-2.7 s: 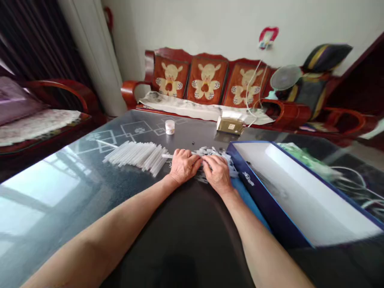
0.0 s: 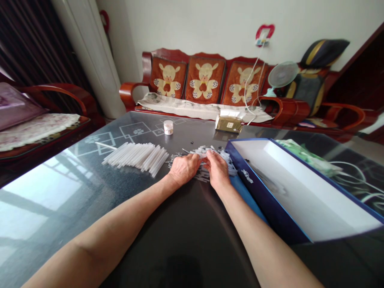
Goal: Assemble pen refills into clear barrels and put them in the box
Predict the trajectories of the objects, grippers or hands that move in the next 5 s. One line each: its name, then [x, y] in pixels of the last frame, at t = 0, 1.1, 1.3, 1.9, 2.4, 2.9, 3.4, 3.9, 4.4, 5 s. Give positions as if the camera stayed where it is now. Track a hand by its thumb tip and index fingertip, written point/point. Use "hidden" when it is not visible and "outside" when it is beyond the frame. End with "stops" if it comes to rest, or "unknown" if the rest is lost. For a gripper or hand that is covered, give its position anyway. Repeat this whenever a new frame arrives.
clear pen barrel: [200, 157] [189, 152] [172, 144] hidden hidden hidden hidden hidden hidden hidden
clear pen barrel: hidden hidden hidden hidden hidden hidden hidden hidden [251, 164] [232, 146]
left hand: [201, 161]/[196, 162] [193, 153]/[191, 150] [174, 143]/[173, 144] [140, 144]/[138, 147] [191, 159]/[190, 161] [188, 155]/[188, 157] [187, 155]/[188, 157] [187, 155]/[188, 155] [188, 156]/[188, 156] [194, 159]/[196, 150]
right hand: [208, 151]/[207, 152] [214, 155]/[211, 152] [212, 155]/[209, 152] [212, 155]/[209, 151] [207, 157]/[205, 152] [222, 150]/[220, 150] [212, 144]/[209, 144] [229, 134]/[226, 135] [255, 164]/[258, 168] [237, 129]/[245, 113]

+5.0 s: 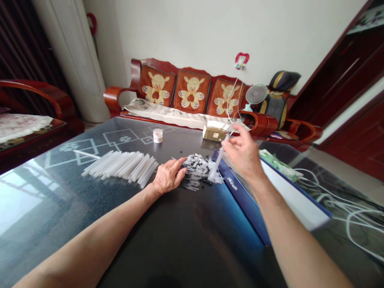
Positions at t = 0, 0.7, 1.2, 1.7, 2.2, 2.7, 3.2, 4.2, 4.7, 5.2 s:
clear pen barrel: [220, 156] [171, 170] [170, 172] [170, 172] [167, 172] [162, 172] [161, 173] [154, 169] [165, 163] [183, 159]
left hand: [185, 168]/[186, 159] [190, 172]/[189, 168] [189, 171]/[184, 172] [189, 172]/[184, 172] [188, 172]/[183, 172] [187, 171]/[186, 168] [188, 172]/[187, 170] [182, 168]/[184, 164] [180, 160]/[184, 157] [181, 155]/[176, 155]
right hand: [224, 142]/[230, 127] [193, 166]/[192, 172] [191, 171]/[191, 167] [191, 168]/[190, 169] [192, 170]/[192, 169] [214, 167]/[212, 166] [207, 168]/[204, 166] [200, 170]/[195, 168] [194, 171]/[191, 165] [204, 163]/[203, 162]

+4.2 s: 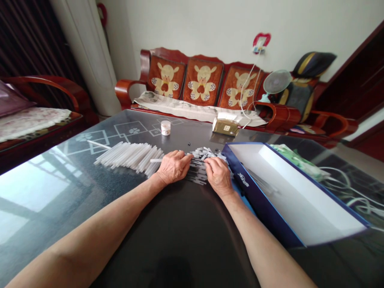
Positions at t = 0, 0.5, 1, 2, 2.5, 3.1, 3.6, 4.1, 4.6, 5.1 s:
clear pen barrel: [161, 161] [171, 155] [191, 151] [201, 161] [204, 163] [186, 151] hidden hidden hidden hidden
left hand: [189, 161]/[191, 156] [187, 153]/[191, 149] [188, 147]/[183, 147] [199, 166]/[196, 165] [205, 166]/[205, 178] [188, 150]/[186, 157] [121, 142]/[121, 142] [124, 139]/[125, 141] [186, 156]/[186, 156] [185, 154]/[187, 154]
right hand: [208, 163]/[203, 162] [202, 164]/[199, 158] [213, 156]/[211, 155] [207, 155]/[204, 156] [210, 157]/[205, 159] [211, 161]/[208, 158] [209, 160]/[207, 158] [209, 160]/[206, 157] [207, 162]/[207, 158] [214, 148]/[211, 147]

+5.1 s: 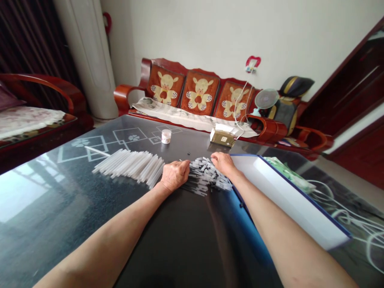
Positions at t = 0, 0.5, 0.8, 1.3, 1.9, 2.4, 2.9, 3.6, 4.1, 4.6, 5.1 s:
clear pen barrel: hidden hidden hidden [249, 167] [208, 167] [199, 170] [179, 172] [178, 173] [179, 173] [179, 173] [170, 172]
left hand: [188, 165]/[188, 164] [188, 166]/[188, 165] [188, 167]/[189, 165] [189, 167]/[190, 165] [198, 175]/[204, 167] [199, 172]/[200, 168] [200, 173]/[195, 172] [200, 174]/[194, 173] [200, 174]/[194, 174] [200, 175]/[195, 174] [197, 171]/[192, 168]
right hand: [214, 159]/[211, 157] [238, 163]/[234, 163] [253, 183]/[251, 188] [253, 171]/[251, 170] [213, 166]/[216, 159] [207, 167]/[205, 171] [204, 171]/[202, 168] [205, 169]/[203, 172] [204, 168]/[203, 175] [203, 170]/[202, 174] [219, 165]/[217, 163]

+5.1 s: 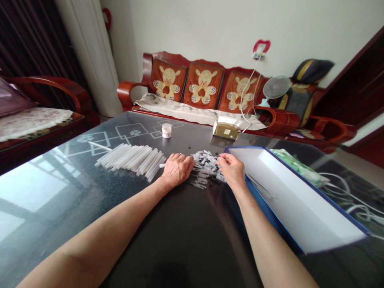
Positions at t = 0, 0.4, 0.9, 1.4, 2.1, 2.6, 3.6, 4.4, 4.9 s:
clear pen barrel: [168, 165] [165, 164] [173, 159] [169, 156] [181, 151] [193, 154] [202, 164] [202, 158] [202, 161]
left hand: [195, 163]/[191, 160] [190, 159]/[189, 160] [192, 161]/[196, 157] [194, 160]/[188, 160] [186, 149]/[188, 146] [191, 153]/[189, 152] [204, 168]/[204, 173] [202, 161]/[199, 168] [203, 166]/[199, 171]
right hand: [218, 156]/[217, 155] [202, 155]/[200, 154] [198, 160]/[196, 161] [200, 161]/[197, 158] [204, 160]/[201, 158] [214, 152]/[214, 152] [208, 154]/[203, 159] [205, 151]/[204, 153] [214, 150]/[212, 153]

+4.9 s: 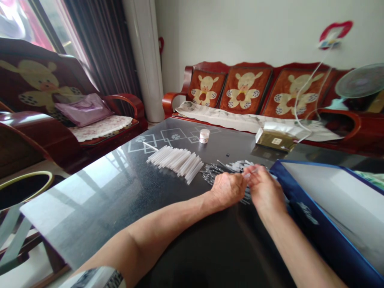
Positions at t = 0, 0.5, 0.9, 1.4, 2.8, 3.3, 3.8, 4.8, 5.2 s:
clear pen barrel: [247, 174] [223, 156] hidden hidden hidden hidden hidden hidden hidden
clear pen barrel: hidden hidden hidden hidden hidden [321, 185] [258, 179] [220, 174] [213, 172]
left hand: [248, 179]/[241, 184] [225, 159]/[224, 160] [175, 144]/[174, 145] [187, 145]/[185, 149] [234, 175]/[235, 173] [235, 176]/[236, 174] [245, 186]/[250, 177] [243, 182]/[237, 177] [242, 181]/[235, 178]
right hand: [265, 163]/[260, 166] [264, 175]/[260, 171] [258, 175]/[255, 170] [256, 174]/[253, 170] [328, 203]/[321, 202] [332, 188]/[327, 183] [266, 178]/[264, 171] [250, 182]/[245, 179] [252, 181]/[246, 181]

